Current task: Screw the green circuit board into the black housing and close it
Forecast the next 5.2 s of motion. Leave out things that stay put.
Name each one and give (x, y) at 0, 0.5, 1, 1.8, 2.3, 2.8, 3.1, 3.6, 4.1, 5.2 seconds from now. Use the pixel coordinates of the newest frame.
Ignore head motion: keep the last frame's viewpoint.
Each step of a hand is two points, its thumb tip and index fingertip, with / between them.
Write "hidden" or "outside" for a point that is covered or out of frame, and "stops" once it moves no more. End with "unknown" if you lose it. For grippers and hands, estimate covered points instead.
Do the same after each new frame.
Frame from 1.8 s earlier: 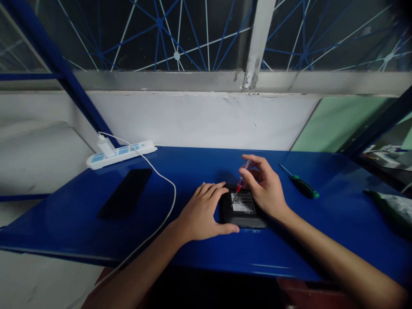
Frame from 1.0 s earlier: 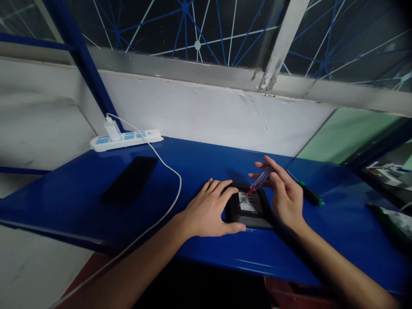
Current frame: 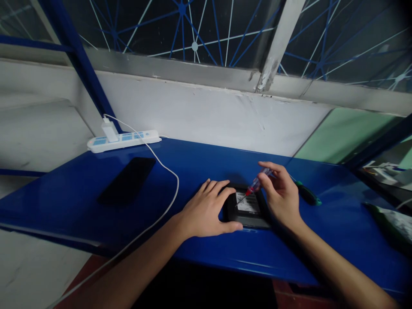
small screwdriver with clear purple and red handle: (254, 186) (253, 186) (254, 183) (253, 184) (274, 172) stops
right hand: (261, 175)/(259, 163) (261, 174)/(259, 164) (263, 173)/(260, 158) (258, 175)/(257, 159) (275, 161)/(281, 152) (278, 160)/(282, 156) (279, 160)/(280, 153) (276, 161)/(280, 153) (276, 161)/(281, 155) (280, 161)/(281, 153)

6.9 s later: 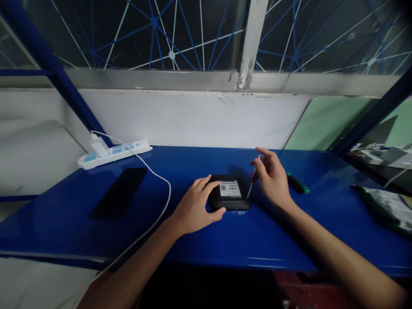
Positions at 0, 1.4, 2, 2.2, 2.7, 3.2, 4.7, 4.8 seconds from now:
small screwdriver with clear purple and red handle: (255, 173) (254, 172) (253, 174) (253, 173) (253, 175) (253, 175) (242, 179) (241, 179)
black housing cover with white label: (230, 192) (229, 192) (229, 192) (229, 191) (230, 191) (230, 191) (239, 203) (239, 203)
left hand: (222, 210)/(220, 184) (222, 209)/(219, 184) (222, 208)/(220, 184) (222, 209)/(220, 184) (222, 209)/(219, 184) (222, 209)/(220, 184) (230, 224)/(228, 193) (229, 223)/(228, 193)
right hand: (257, 160)/(256, 150) (259, 159)/(254, 153) (256, 160)/(253, 154) (261, 157)/(253, 152) (260, 158)/(253, 152) (255, 159)/(253, 151) (242, 174)/(247, 160) (242, 174)/(245, 161)

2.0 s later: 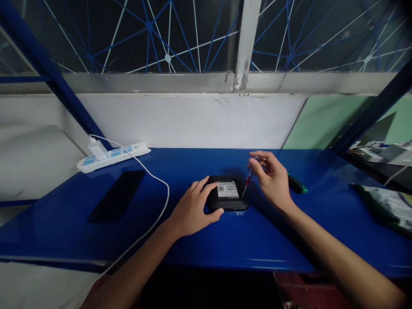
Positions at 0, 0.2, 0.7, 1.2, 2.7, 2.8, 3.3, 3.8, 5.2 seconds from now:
small screwdriver with clear purple and red handle: (250, 174) (250, 174) (250, 176) (250, 176) (239, 180) stops
black housing cover with white label: (227, 193) (227, 192) (228, 192) (228, 192) (236, 204) stops
left hand: (220, 210)/(218, 185) (220, 210)/(218, 186) (220, 210)/(217, 185) (220, 210)/(218, 185) (228, 225)/(226, 194) stops
right hand: (252, 160)/(250, 155) (258, 158)/(250, 153) (257, 159)/(250, 152) (252, 160)/(250, 151) (239, 175)/(243, 161) (239, 175)/(242, 162) (248, 167)/(241, 161) (246, 167)/(240, 161) (240, 169)/(240, 159)

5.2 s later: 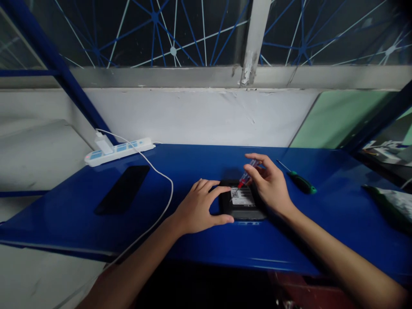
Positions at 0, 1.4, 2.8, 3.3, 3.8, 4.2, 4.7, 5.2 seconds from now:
small screwdriver with clear purple and red handle: (245, 178) (265, 163) (263, 179) stops
green and black screwdriver: (300, 182) (300, 182) (323, 184) (333, 212) (332, 214) (332, 210) (325, 208) (321, 238)
black housing cover with white label: (243, 200) (242, 199) (240, 208) stops
left hand: (233, 221)/(229, 191) (234, 221)/(228, 189) (234, 238)/(230, 196) stops
right hand: (246, 166)/(246, 156) (261, 163)/(262, 156) (338, 194)/(337, 180) (350, 219)/(343, 203) (352, 222)/(345, 206) (353, 220)/(344, 197) (346, 217)/(334, 198) (339, 252)/(323, 233)

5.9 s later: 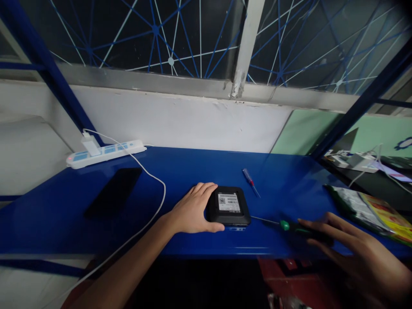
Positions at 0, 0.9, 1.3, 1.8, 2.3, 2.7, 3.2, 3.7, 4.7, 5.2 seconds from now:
green and black screwdriver: (299, 230) (289, 222) (289, 220) (289, 220) (290, 226) (289, 221) (287, 219) (288, 219) (282, 182) (283, 185)
right hand: (313, 242)/(299, 225) (308, 235)/(285, 225) (311, 241)/(285, 224) (310, 239)/(283, 222) (307, 233)/(286, 223) (310, 227)/(283, 221) (317, 232)/(281, 221) (308, 226)/(285, 212) (277, 179)/(284, 171) (230, 179)/(238, 190)

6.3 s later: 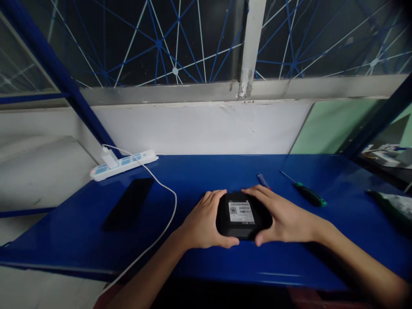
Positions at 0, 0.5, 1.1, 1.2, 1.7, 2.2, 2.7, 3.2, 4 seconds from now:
black housing cover with white label: (241, 214) (241, 213) (240, 211) (239, 211) (239, 210) (239, 207) (241, 207) (252, 187) (250, 190)
black housing with green circuit board: hidden hidden hidden hidden hidden hidden hidden (238, 214) (200, 198)
left hand: (235, 246)/(228, 192) (234, 245)/(225, 186) (234, 243)/(222, 185) (234, 243)/(222, 185) (238, 245)/(220, 184) (241, 241)/(222, 186) (242, 234)/(225, 187) (232, 235)/(221, 184) (213, 212)/(210, 174)
right hand: (258, 247)/(243, 194) (256, 245)/(242, 188) (256, 246)/(241, 187) (256, 245)/(242, 188) (254, 241)/(241, 186) (255, 238)/(241, 184) (253, 235)/(241, 183) (259, 210)/(258, 166) (259, 211)/(256, 168)

